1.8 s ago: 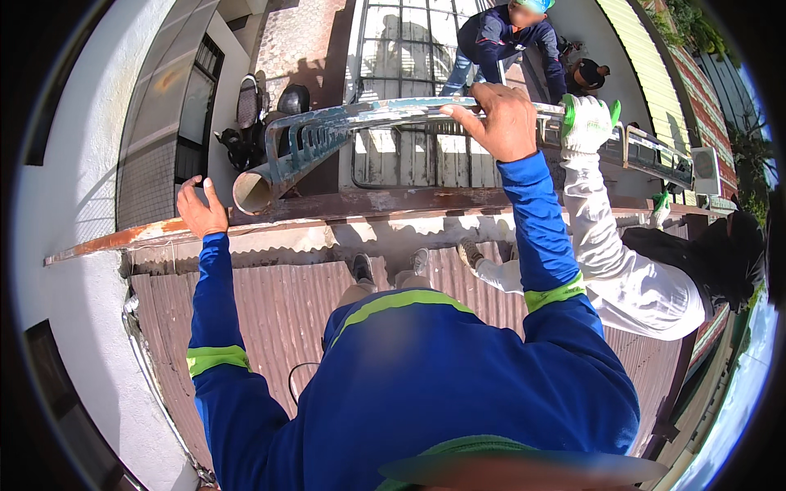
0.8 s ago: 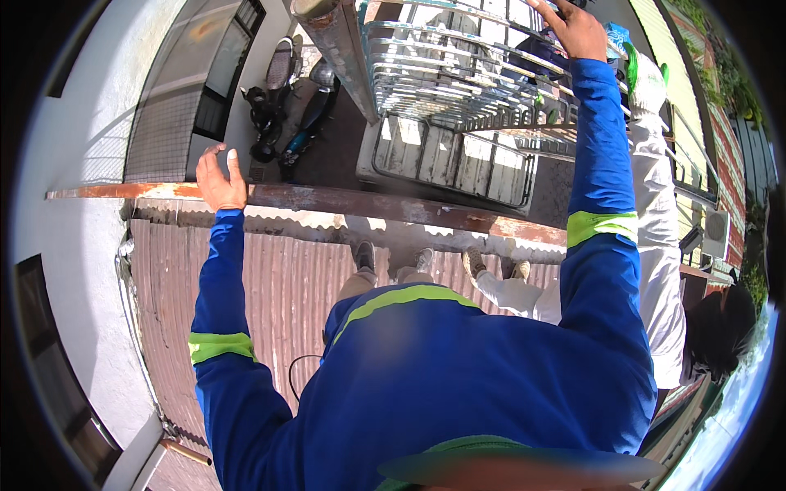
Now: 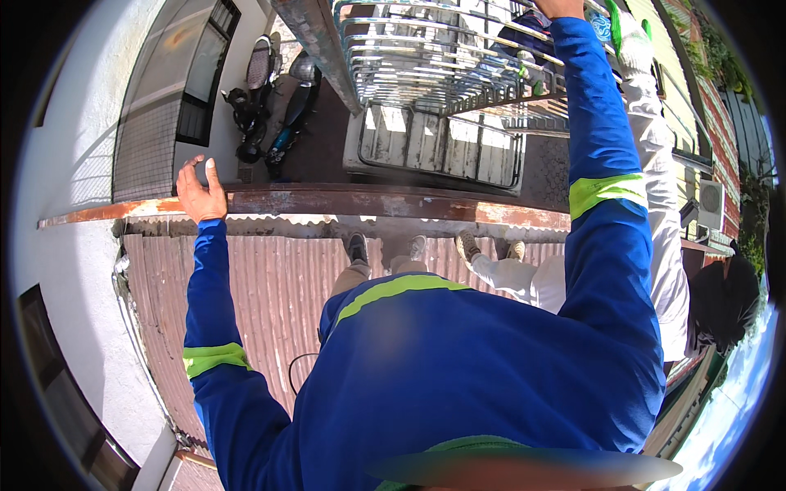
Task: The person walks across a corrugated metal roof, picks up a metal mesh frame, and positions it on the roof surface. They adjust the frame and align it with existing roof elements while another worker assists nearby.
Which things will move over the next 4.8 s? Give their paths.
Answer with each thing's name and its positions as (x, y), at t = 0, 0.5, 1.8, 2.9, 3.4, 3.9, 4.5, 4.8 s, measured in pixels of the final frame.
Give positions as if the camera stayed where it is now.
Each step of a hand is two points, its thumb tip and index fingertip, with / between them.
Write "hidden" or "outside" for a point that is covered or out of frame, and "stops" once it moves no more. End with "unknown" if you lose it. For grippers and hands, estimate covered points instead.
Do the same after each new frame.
left hand: (210, 160)/(199, 157) (219, 159)/(207, 154) (360, 202)/(316, 154) (360, 200)/(326, 161) (262, 210)/(229, 199) (262, 210)/(226, 191) stops

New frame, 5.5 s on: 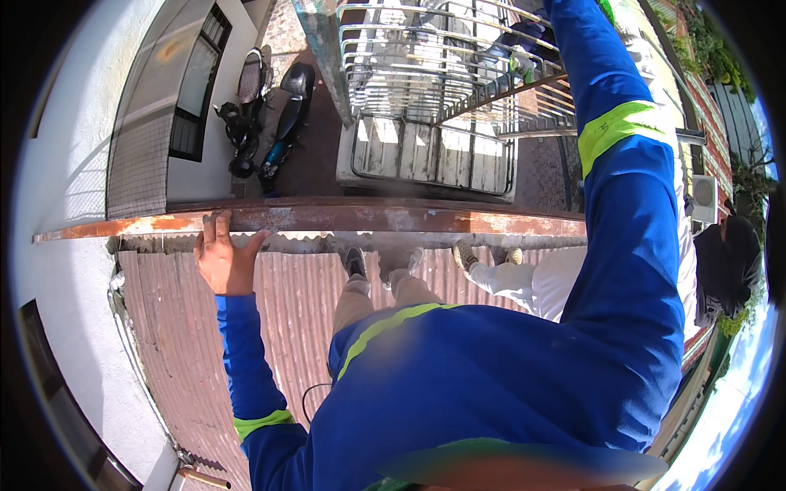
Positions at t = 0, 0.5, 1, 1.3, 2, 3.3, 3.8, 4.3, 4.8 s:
large metal frame with parallel bars: (462, 74) (461, 69) (461, 66) (460, 68) (459, 65) (467, 54) (462, 40) (454, 77) (454, 77)
left hand: (261, 234)/(226, 212) (259, 237)/(228, 214) (259, 235)/(230, 215) (279, 229)/(243, 195) (379, 197)/(336, 158) (366, 191)/(335, 164) (373, 195)/(334, 175) (365, 190)/(337, 162) (373, 200)/(346, 158)
right hand: outside outside outside outside outside outside outside (437, 173)/(433, 156) (470, 182)/(477, 175)

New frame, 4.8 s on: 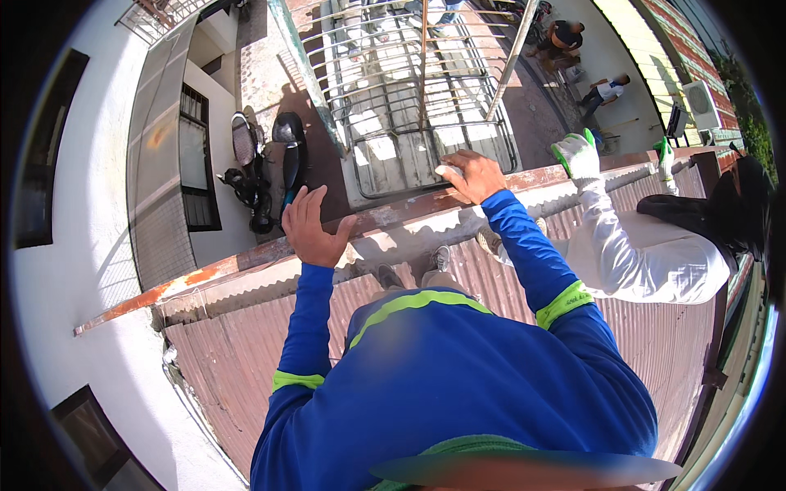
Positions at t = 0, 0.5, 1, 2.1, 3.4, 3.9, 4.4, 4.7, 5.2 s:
left hand: (357, 214)/(324, 187) (362, 303)/(356, 285) (300, 208)/(281, 192) (298, 208)/(279, 195) (288, 208)/(274, 200) (295, 221)/(278, 202) (299, 227)/(277, 203) (302, 228)/(280, 205) (307, 231)/(281, 208)
right hand: (439, 171)/(447, 162) (438, 182)/(454, 171) (439, 177)/(453, 168) (437, 181)/(451, 170) (458, 174)/(469, 167) (449, 183)/(465, 175) (448, 194)/(465, 180) (495, 167)/(505, 160) (492, 171)/(499, 165)

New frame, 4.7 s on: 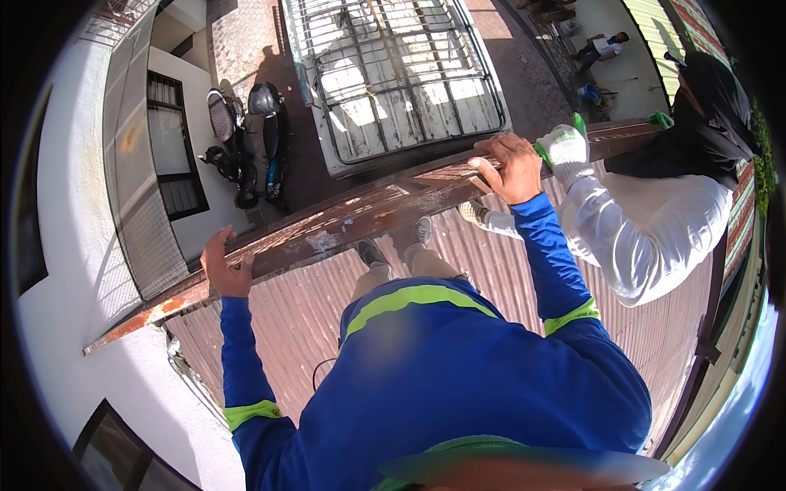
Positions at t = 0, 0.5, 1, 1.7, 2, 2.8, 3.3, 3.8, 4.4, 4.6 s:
left hand: (253, 252)/(228, 228) (256, 259)/(230, 231) (254, 258)/(230, 234) (254, 244)/(238, 227) (246, 235)/(233, 217) (347, 201)/(331, 186) (364, 214)/(336, 186) (370, 214)/(335, 188) stops
right hand: (465, 161)/(480, 149) (465, 162)/(476, 149) (462, 167)/(469, 139) (475, 143)/(484, 131) (377, 262)/(380, 237) (473, 276)/(474, 272) (470, 283)/(471, 281) stops

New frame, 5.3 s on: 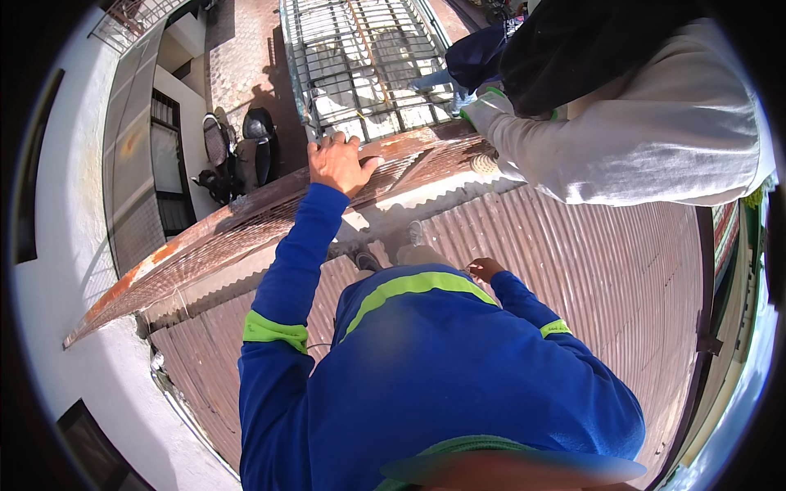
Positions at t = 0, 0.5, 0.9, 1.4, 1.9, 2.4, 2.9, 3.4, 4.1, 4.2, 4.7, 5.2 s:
left hand: (375, 163)/(353, 147) (373, 163)/(350, 145) (373, 161)/(349, 141) (372, 164)/(346, 148) (374, 161)/(353, 134) (368, 163)/(346, 144) (360, 168)/(345, 135) (445, 139)/(429, 115) (463, 138)/(443, 111) (462, 135)/(445, 106) (460, 151)/(446, 127) (473, 139)/(451, 119)
right hand: (466, 268)/(466, 269) (459, 262)/(461, 264) (458, 264)/(459, 266) (462, 269)/(457, 268) (456, 266)/(457, 268) (470, 270)/(472, 271) (522, 218)/(520, 216) (533, 218)/(532, 217) (582, 169)/(581, 166) (597, 141)/(596, 139) (582, 91)/(578, 98) (590, 100)/(588, 101)

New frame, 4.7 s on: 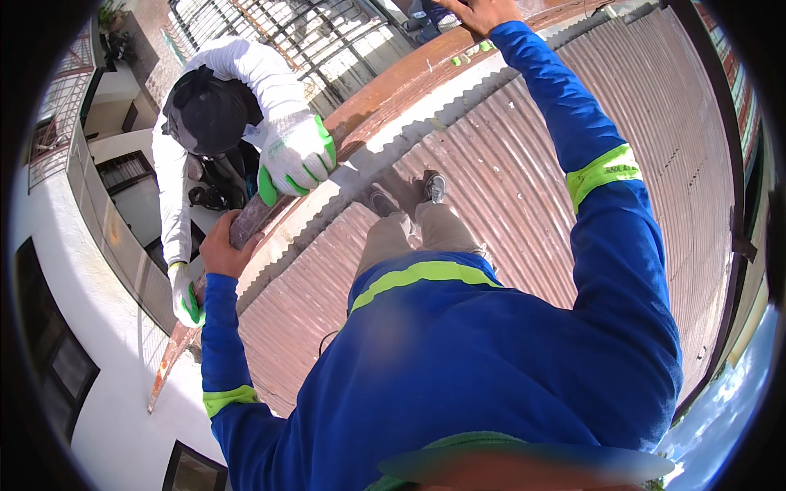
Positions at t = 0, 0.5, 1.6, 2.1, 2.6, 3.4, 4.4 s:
left hand: (261, 233)/(238, 212) (253, 232)/(230, 212) (192, 331)/(187, 342) (448, 304)/(450, 287) (163, 319)/(176, 314) (189, 316)/(198, 326) (204, 252)/(231, 275)
right hand: (434, 2)/(450, 7) (465, 6)/(471, 5) (269, 231)/(252, 203) (265, 218)/(250, 188) (270, 242)/(251, 207) (282, 229)/(276, 204) (309, 210)/(295, 200)

